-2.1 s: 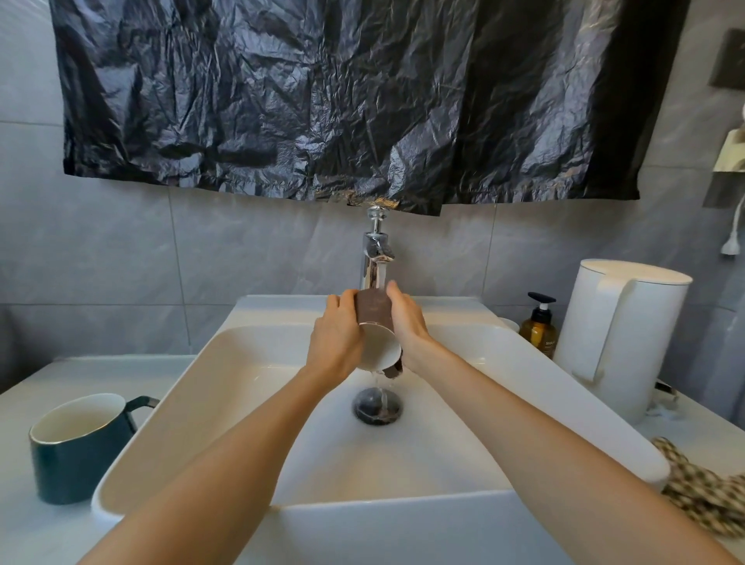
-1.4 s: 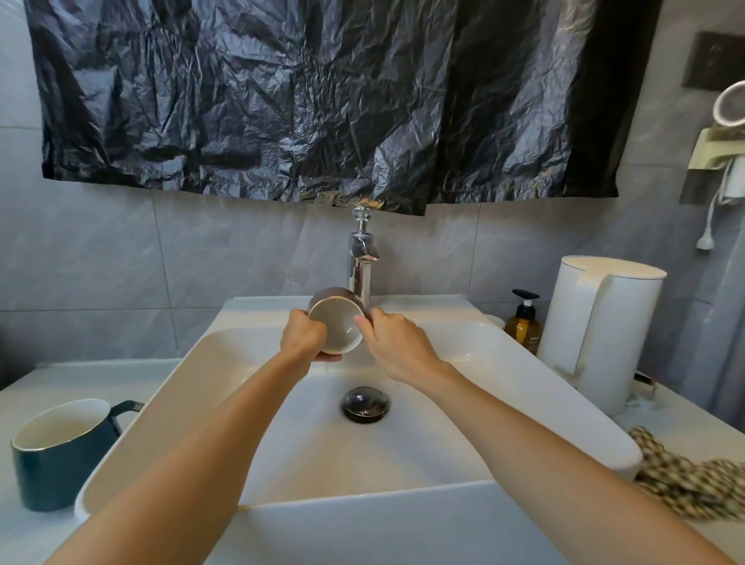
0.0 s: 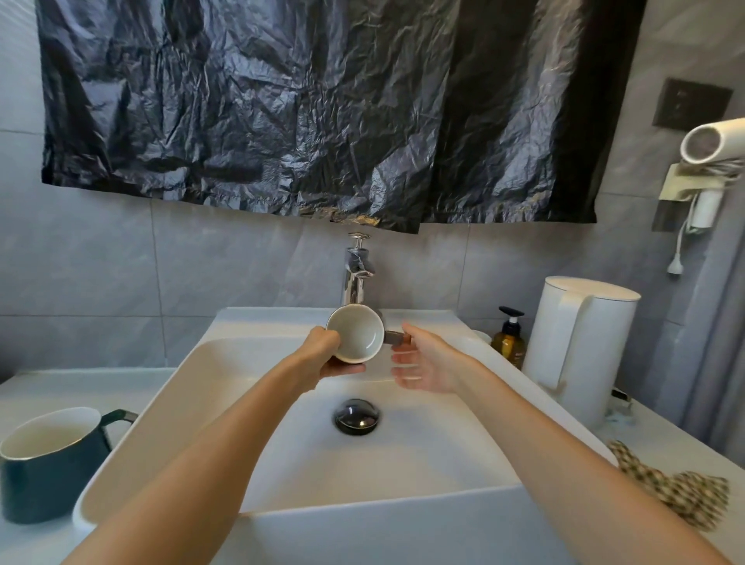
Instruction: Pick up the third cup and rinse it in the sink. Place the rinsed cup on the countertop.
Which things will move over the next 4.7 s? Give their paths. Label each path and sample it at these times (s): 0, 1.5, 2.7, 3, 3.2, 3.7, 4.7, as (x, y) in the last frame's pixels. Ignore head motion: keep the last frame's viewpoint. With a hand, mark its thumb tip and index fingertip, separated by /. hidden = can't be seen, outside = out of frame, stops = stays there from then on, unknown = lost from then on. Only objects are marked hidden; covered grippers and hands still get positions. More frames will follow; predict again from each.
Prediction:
brown mug with white inside: (356, 332) (381, 347) outside outside outside outside outside
left hand: (335, 348)/(340, 337) (384, 368)/(370, 324) outside outside outside outside outside
right hand: (397, 327)/(389, 350) (408, 351)/(417, 356) outside outside outside outside outside

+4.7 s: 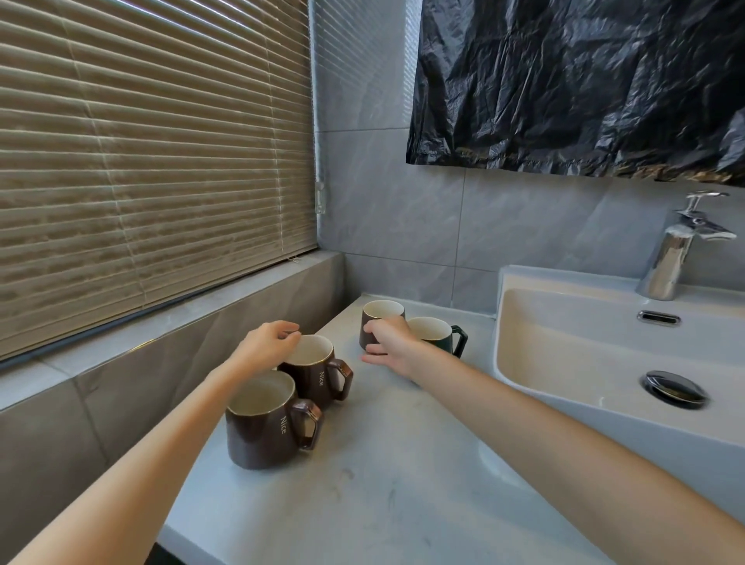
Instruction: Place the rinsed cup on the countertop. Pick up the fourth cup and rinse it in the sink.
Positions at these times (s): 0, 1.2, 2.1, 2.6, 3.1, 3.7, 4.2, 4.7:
glossy brown mug with white inside: (310, 369) (516, 281) outside (705, 298) (695, 288) (701, 295) (696, 294) (695, 303)
left hand: (297, 331)/(298, 324) (465, 261)/(484, 247) (739, 295)/(698, 302) (687, 282)/(671, 286) (678, 266)/(660, 268) (690, 262)/(666, 278) (685, 263)/(660, 280) (689, 272)/(664, 287)
right hand: (368, 331)/(373, 325) (535, 274)/(552, 293) outside outside (710, 203)/(702, 180) (723, 187)/(701, 180) (722, 192)/(707, 191) outside

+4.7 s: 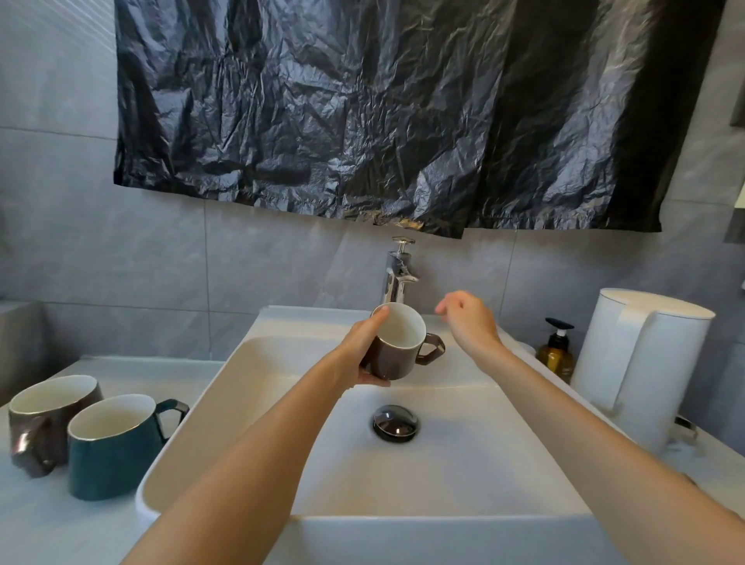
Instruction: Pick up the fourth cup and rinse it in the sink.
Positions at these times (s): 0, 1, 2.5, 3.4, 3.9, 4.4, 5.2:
glossy brown mug with white inside: (397, 340) (382, 360) outside outside stops
dark green mug: (115, 446) (115, 446) (115, 446) (115, 446) (117, 445) (97, 400) (407, 342)
left hand: (392, 311)/(383, 324) (352, 341)/(353, 359) outside outside (77, 460)/(83, 421) (49, 412)/(85, 389) (392, 216)/(398, 236)
right hand: (452, 295)/(434, 311) (402, 328)/(413, 364) outside outside (173, 410)/(178, 410) (134, 381)/(140, 390) (435, 333)/(428, 346)

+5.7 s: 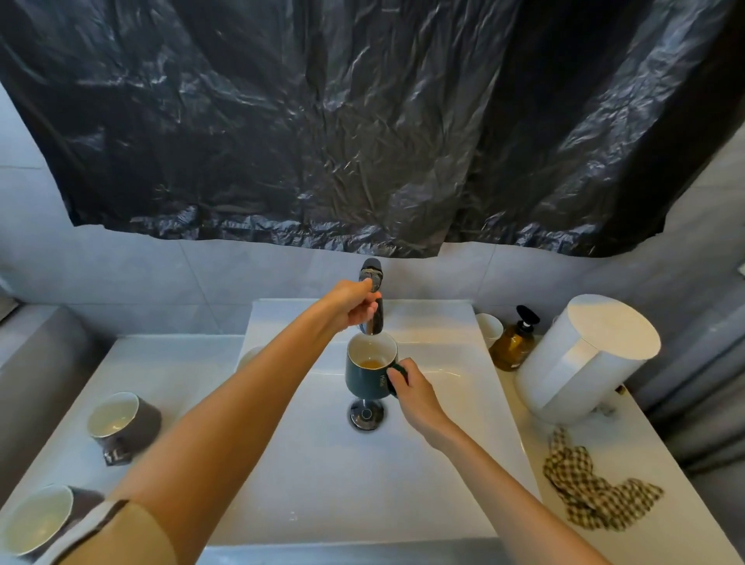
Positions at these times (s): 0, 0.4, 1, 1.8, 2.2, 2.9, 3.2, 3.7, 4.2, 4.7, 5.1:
dark green mug: (371, 365) (369, 360) (362, 375) (381, 388) (397, 374) (364, 377) (361, 364) (360, 367) (361, 357) (370, 357) (356, 360)
left hand: (373, 283)/(379, 297) (371, 278)/(382, 286) (330, 316)/(346, 344) (352, 361)/(360, 371) (354, 373)/(356, 369) (365, 366)/(367, 371) (363, 351)/(358, 338) (365, 354)/(359, 341) (361, 348)/(352, 326) (366, 360)/(357, 325) (361, 354)/(348, 340)
right hand: (393, 367)/(389, 370) (389, 362)/(386, 366) (387, 375)/(382, 382) (385, 399)/(380, 389) (415, 405)/(401, 397) (377, 389)/(380, 400) (395, 390)/(364, 375) (372, 389)/(375, 383) (365, 374)/(369, 364) (363, 378)/(371, 362) (362, 382)/(367, 366)

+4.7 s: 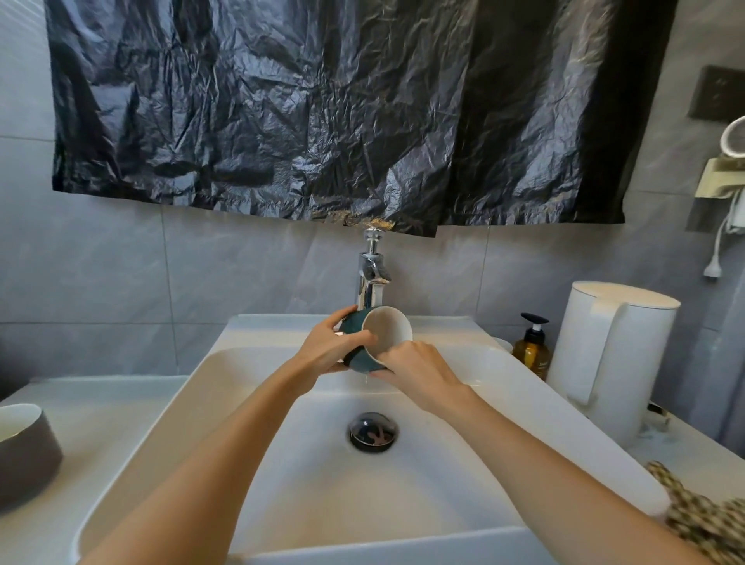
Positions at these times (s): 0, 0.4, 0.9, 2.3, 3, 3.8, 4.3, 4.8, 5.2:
dark green mug: (375, 339) (357, 350) (360, 347) (359, 357) (362, 359) (364, 360) (398, 327) (414, 321) (410, 318)
left hand: (372, 332)/(357, 303) (365, 329)/(346, 327) (359, 322)/(349, 314) (362, 328)/(355, 316) (357, 306)/(361, 344) (376, 334)/(370, 341) (369, 322)/(378, 350) (382, 325)/(382, 329) (378, 315)/(369, 334)
right hand: (368, 364)/(375, 354) (365, 376)/(369, 363) (361, 373)/(361, 370) (356, 384)/(371, 369) (354, 381)/(355, 365) (376, 348)/(375, 360) (393, 330)/(393, 330) (409, 331)/(411, 332) (404, 329)/(404, 329)

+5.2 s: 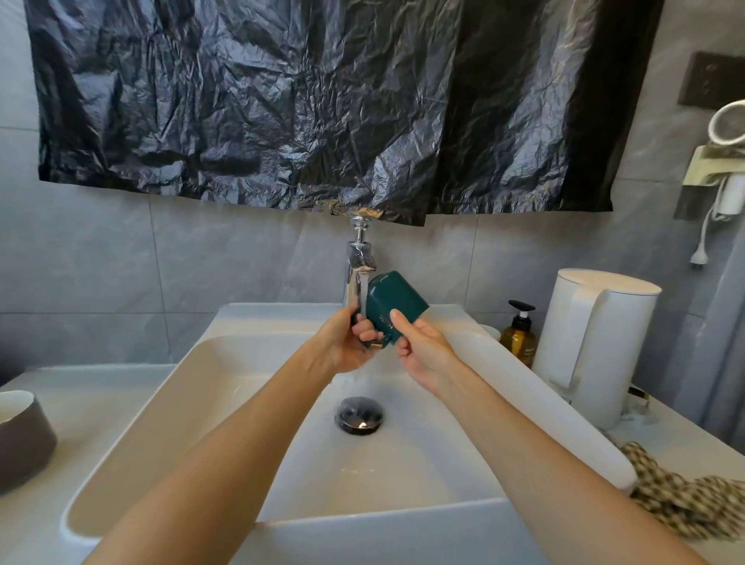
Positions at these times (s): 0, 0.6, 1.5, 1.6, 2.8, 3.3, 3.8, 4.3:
dark green mug: (396, 305) (399, 305) (383, 306) (384, 307) (381, 318) (363, 327) (353, 328) (354, 333)
left hand: (365, 303)/(355, 321) (387, 313)/(364, 300) (372, 333)/(356, 344) (373, 330)/(362, 348) (348, 299)/(353, 307) (344, 299)/(349, 308) (336, 291)/(332, 314) (340, 295)/(336, 318)
right hand: (390, 316)/(390, 316) (395, 310)/(395, 312) (372, 315)/(378, 319) (373, 314)/(378, 318) (371, 318)/(392, 303) (357, 305)/(354, 292) (356, 292)/(357, 301) (387, 294)/(375, 300)

